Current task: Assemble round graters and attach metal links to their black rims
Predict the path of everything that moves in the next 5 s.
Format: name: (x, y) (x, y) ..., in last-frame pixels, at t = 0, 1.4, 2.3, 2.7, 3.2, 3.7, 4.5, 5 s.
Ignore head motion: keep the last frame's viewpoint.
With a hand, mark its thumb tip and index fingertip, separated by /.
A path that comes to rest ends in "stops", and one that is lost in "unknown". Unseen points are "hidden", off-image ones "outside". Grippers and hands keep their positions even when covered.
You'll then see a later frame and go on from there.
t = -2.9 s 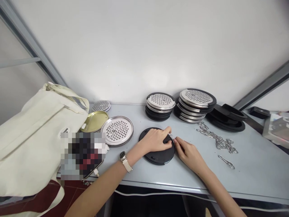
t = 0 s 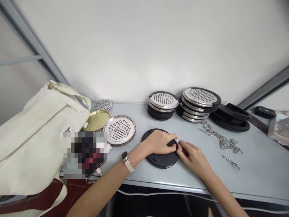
left hand: (176, 145)/(174, 143) (174, 143)/(171, 139) (174, 142)/(185, 134) (174, 142)/(184, 134) (174, 142)/(184, 135) (174, 142)/(186, 134) (173, 141)/(180, 133) (174, 141)/(179, 141)
right hand: (178, 147)/(182, 154) (177, 144)/(180, 150) (178, 144)/(180, 150) (178, 144)/(179, 149) stops

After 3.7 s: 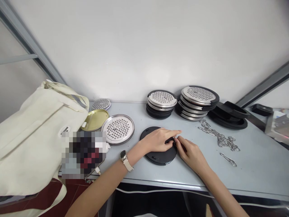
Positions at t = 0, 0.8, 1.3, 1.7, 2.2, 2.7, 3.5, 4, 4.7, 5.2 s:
left hand: (172, 141)/(184, 132) (172, 139)/(178, 132) (172, 139)/(177, 139) (172, 140)/(178, 138) (172, 139)/(179, 135) (172, 138)/(179, 132) stops

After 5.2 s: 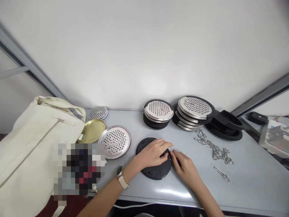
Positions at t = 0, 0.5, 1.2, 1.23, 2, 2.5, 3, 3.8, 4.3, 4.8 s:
right hand: (172, 154)/(173, 161) (171, 152)/(173, 159) (170, 152)/(172, 158) (170, 152)/(172, 158) (171, 153)/(173, 159) (171, 152)/(171, 159) (170, 152)/(171, 158) stops

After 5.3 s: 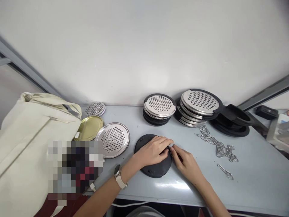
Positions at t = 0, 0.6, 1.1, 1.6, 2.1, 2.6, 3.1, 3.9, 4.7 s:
left hand: (167, 150)/(175, 145) (167, 150)/(175, 144) (166, 150)/(175, 143) (167, 150)/(176, 143) (167, 150)/(175, 144) (167, 150)/(174, 144) (167, 150)/(175, 143) (167, 150)/(174, 143) (166, 149)/(170, 140)

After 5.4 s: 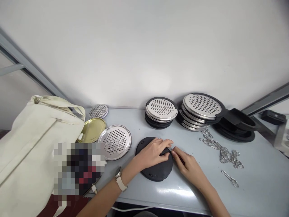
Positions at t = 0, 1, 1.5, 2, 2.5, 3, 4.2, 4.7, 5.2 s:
left hand: (168, 154)/(175, 145) (169, 156)/(174, 145) (169, 156)/(175, 144) (169, 156)/(174, 145) (169, 156)/(175, 145) (169, 154)/(176, 150) (168, 153)/(166, 152) (170, 157)/(168, 155) (170, 157)/(169, 152)
right hand: (173, 153)/(173, 158) (174, 154)/(177, 161) (173, 154)/(174, 159) (173, 154)/(175, 160) (173, 154)/(174, 158) (173, 153)/(170, 153) (173, 153)/(176, 160) stops

